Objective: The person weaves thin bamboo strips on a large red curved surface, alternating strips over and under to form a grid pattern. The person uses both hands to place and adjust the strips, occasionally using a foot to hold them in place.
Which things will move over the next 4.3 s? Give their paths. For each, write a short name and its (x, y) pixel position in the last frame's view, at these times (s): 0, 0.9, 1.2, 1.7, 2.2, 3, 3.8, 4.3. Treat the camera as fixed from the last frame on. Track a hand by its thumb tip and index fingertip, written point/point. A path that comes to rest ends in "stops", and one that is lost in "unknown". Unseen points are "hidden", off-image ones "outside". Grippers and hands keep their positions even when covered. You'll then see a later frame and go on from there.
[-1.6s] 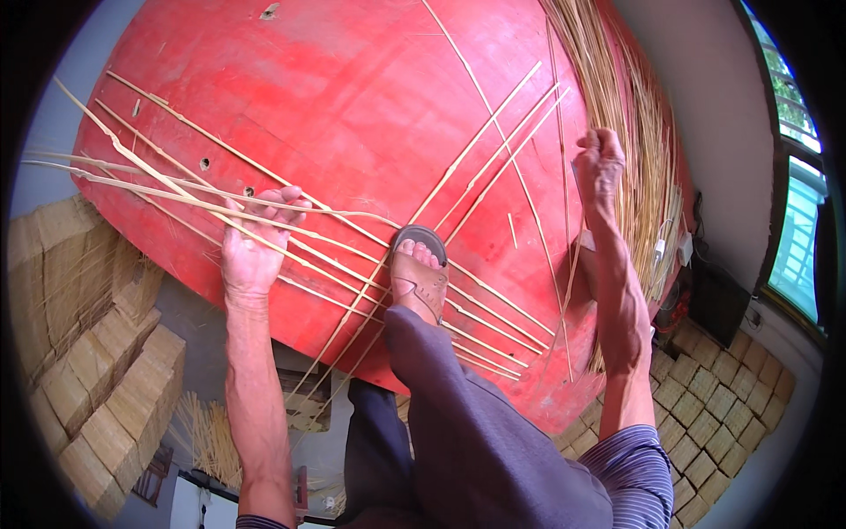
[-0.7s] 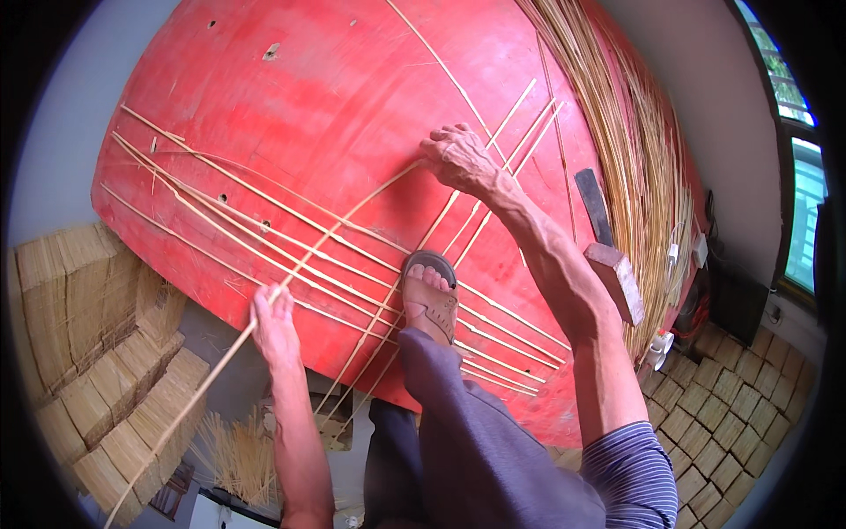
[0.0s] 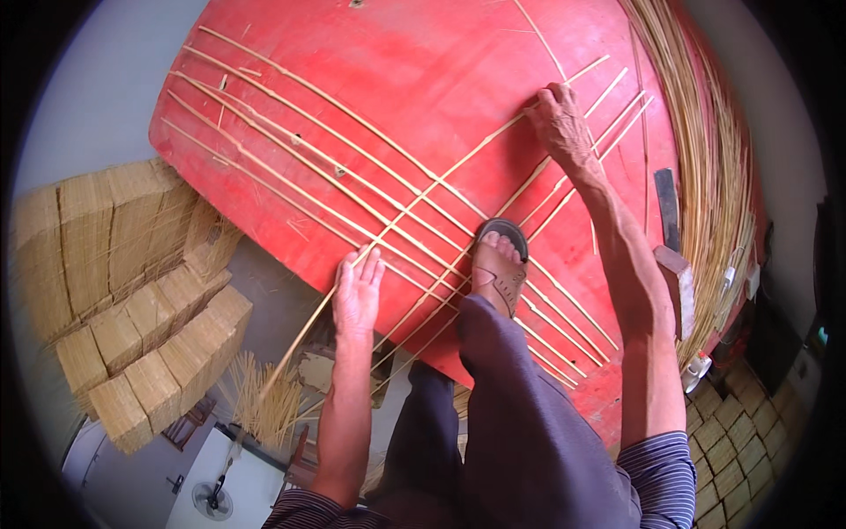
thin bamboo strip: (423, 194) (459, 191) (459, 192) (459, 192) (459, 190) (425, 214) (411, 256) (396, 272)
left hand: (343, 264)/(353, 254) (364, 275)/(370, 269) (357, 280)/(365, 272) (353, 282)/(363, 280) (378, 278)/(370, 266) (388, 279)/(378, 266) (413, 293)/(405, 280) (383, 273)/(376, 264)
right hand: (531, 109)/(540, 96) (531, 118)/(544, 101) (542, 99)/(556, 80) (542, 101)/(555, 86) (540, 101)/(553, 86) (492, 154)/(488, 143) (487, 196)/(482, 191) (443, 268)/(449, 256)

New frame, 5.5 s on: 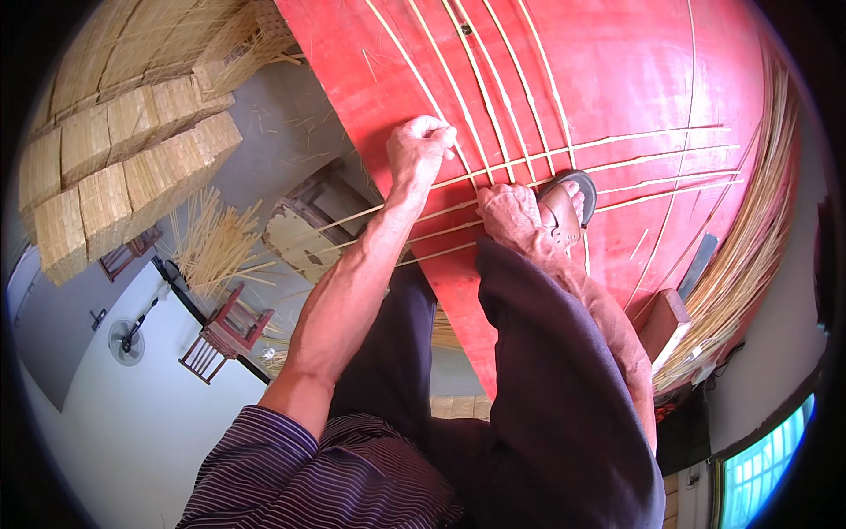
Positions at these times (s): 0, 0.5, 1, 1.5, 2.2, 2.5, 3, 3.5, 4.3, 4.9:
thin bamboo strip: (685, 152) (685, 152) (685, 152) (685, 152) (685, 152) (685, 152) (685, 152) (685, 152) (662, 169) (647, 159)
brownish bamboo strip: (727, 188) (727, 188) (727, 188) (727, 188) (727, 188) (727, 188) (727, 188) (727, 188) (727, 188) (701, 218)
long pale bamboo strip: (563, 122) (563, 122) (563, 122) (563, 122) (557, 116) (556, 114) (554, 93) (549, 77) (558, 94) (558, 94)
long pale bamboo strip: (537, 123) (531, 115) (536, 118) (537, 118) (540, 108) (540, 108) (540, 108) (540, 108) (593, 107) (571, 99)
long pale bamboo strip: (497, 132) (497, 132) (491, 122) (488, 119) (491, 124) (490, 123) (482, 105) (465, 119) (524, 115) (510, 107)
long pale bamboo strip: (449, 135) (447, 121) (458, 128) (456, 134) (456, 141) (454, 140) (457, 120) (463, 113) (519, 130) (499, 124)
left hand: (452, 130)/(451, 131) (444, 103)/(439, 108) (468, 89)/(473, 89) (465, 94)/(470, 94) (465, 93)/(474, 94) (465, 90)/(472, 94) (466, 75)/(462, 76) (451, 50)/(467, 54) outside outside
right hand: (477, 212)/(491, 207) (519, 161)/(525, 159) (522, 164)/(532, 155) (525, 162)/(531, 149) (551, 160)/(551, 147) (550, 159)/(549, 145) (534, 125)/(547, 119) (528, 119)/(518, 104) (647, 258)/(650, 255) (670, 251)/(670, 252)

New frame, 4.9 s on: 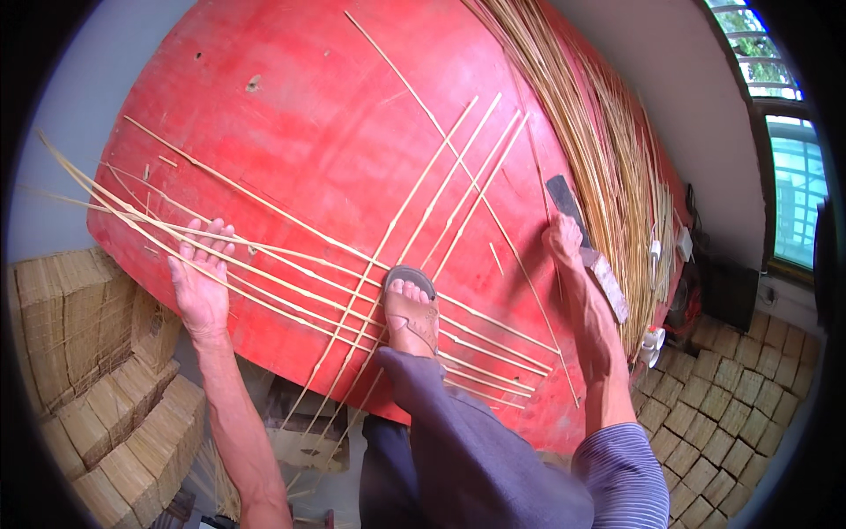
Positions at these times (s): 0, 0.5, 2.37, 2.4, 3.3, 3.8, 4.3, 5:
thin bamboo strip: (473, 183) (473, 183) (586, 183) (582, 177) (294, 234) (312, 248) (318, 254) (318, 254)
brownish bamboo strip: (541, 179) (567, 211) (364, 194) stops
left hand: (167, 257)/(198, 218) (167, 248)/(197, 216) (177, 244)/(204, 219) (177, 244)/(203, 219) (212, 299)/(218, 288) (245, 335)/(250, 323) (262, 337)/(269, 325) (261, 345)/(266, 334)
right hand: (553, 223)/(554, 223) (565, 186)/(564, 187) (580, 153)/(577, 151) (577, 143)/(572, 137) (372, 182)/(374, 182) (358, 190)/(360, 185) (383, 158)/(387, 149) (389, 157)/(396, 152)

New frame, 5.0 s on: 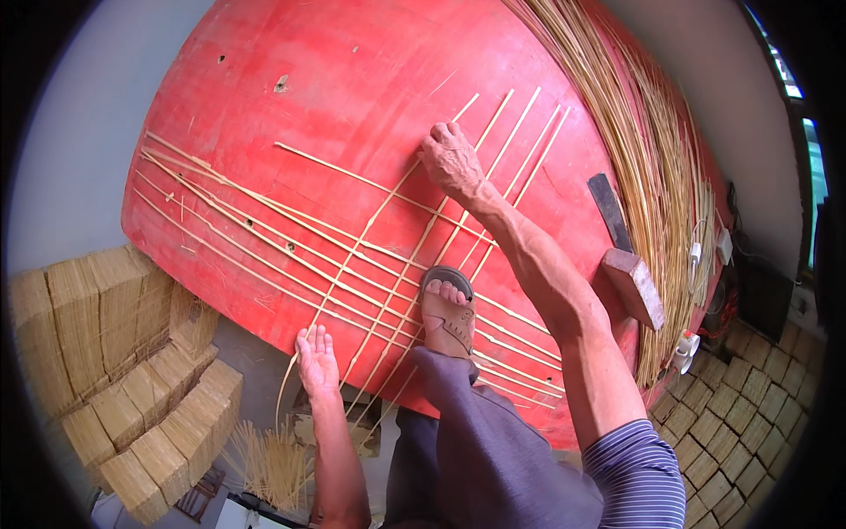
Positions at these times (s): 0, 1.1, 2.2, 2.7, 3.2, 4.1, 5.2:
thin bamboo strip: (354, 249) (342, 274) (336, 288) (331, 291) (348, 282) (369, 265) (376, 278)
left hand: (297, 339)/(302, 328) (324, 318)/(315, 305) (330, 314)/(326, 310) (324, 324)/(319, 324) (324, 331)/(323, 328) (332, 330)/(328, 318) (364, 327)/(354, 307)
right hand: (422, 154)/(429, 148) (376, 227)/(376, 224) (408, 293)/(405, 286) (394, 279)/(389, 269) (380, 243)/(386, 243) (392, 230)/(396, 206) (404, 234)/(399, 231)

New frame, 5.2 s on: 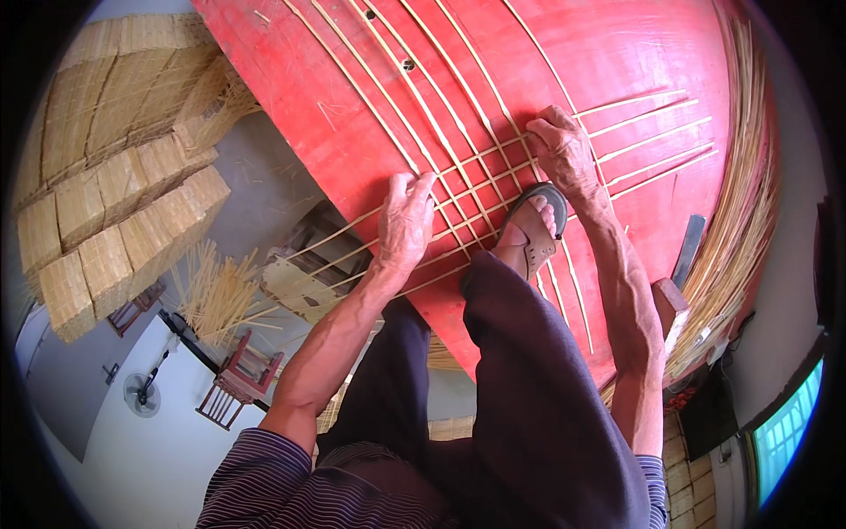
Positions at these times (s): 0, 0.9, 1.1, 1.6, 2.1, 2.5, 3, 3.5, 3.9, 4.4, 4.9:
thin bamboo strip: (494, 179) (481, 184) (481, 187) (465, 191) stops
thin bamboo strip: (476, 156) (467, 159) (467, 159) (469, 158) (463, 162) (458, 163) (468, 160) (459, 166) (461, 167) (470, 158) (454, 164)
left hand: (428, 200)/(432, 172) (442, 218)/(446, 200) (442, 219)/(446, 200) (436, 196)/(432, 172) (440, 196)/(435, 171) (441, 196)/(435, 169) (448, 195)/(441, 168) (446, 199)/(435, 173) (445, 202)/(432, 177) (450, 189)/(440, 167) (441, 182)/(432, 161)
right hand: (533, 134)/(532, 127) (516, 173)/(518, 164) (514, 172)/(518, 164) (506, 165)/(508, 154) (489, 176)/(498, 166) (496, 165)/(495, 160) (517, 163)/(519, 151) (516, 164)/(516, 157) (554, 173)/(557, 183) (580, 268)/(577, 273) (566, 213)/(563, 213)

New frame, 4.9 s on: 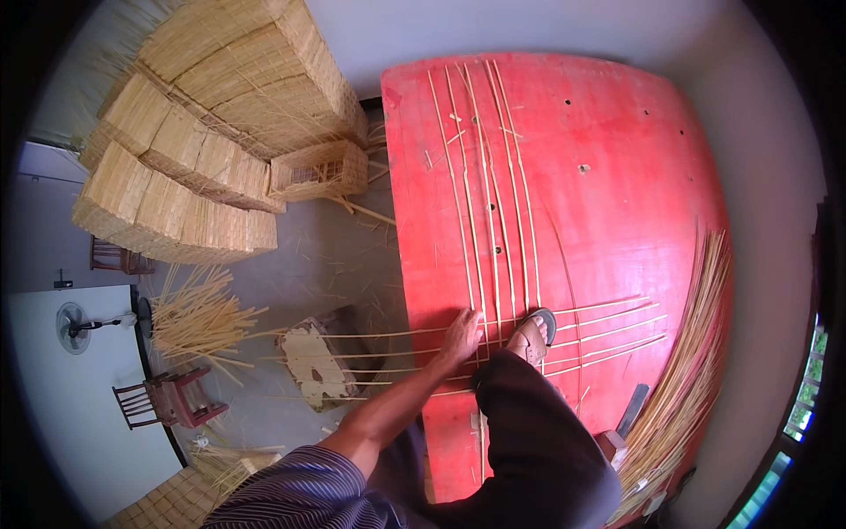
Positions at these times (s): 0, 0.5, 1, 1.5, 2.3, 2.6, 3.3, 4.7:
brownish bamboo strip: (572, 294) (572, 294) (572, 294) (572, 294) (571, 310) (661, 347) (539, 266) (523, 284)
long pale bamboo strip: (537, 278) (537, 278) (537, 278) (539, 262) (555, 261) (545, 260) (543, 272) (543, 272)
long pale bamboo strip: (525, 280) (530, 276) (528, 274) (522, 267) (542, 260) (536, 260) (533, 272) (533, 272)
long pale bamboo strip: (512, 283) (512, 283) (512, 283) (515, 260) (536, 266) (528, 265) (521, 273) (521, 273)
left hand: (480, 330)/(481, 314) (480, 259)/(471, 260) (496, 263)/(489, 268) (520, 263)/(523, 259) (532, 227)/(538, 225) (509, 210)/(537, 229) (466, 254)/(466, 252) (463, 296)/(463, 283)
right hand: (557, 369)/(554, 371) (522, 293)/(523, 290) (519, 290)/(514, 290) (531, 288)/(539, 286) (582, 371)/(583, 370) (652, 359)/(647, 362) (568, 275)/(569, 275) (555, 289)/(558, 285)

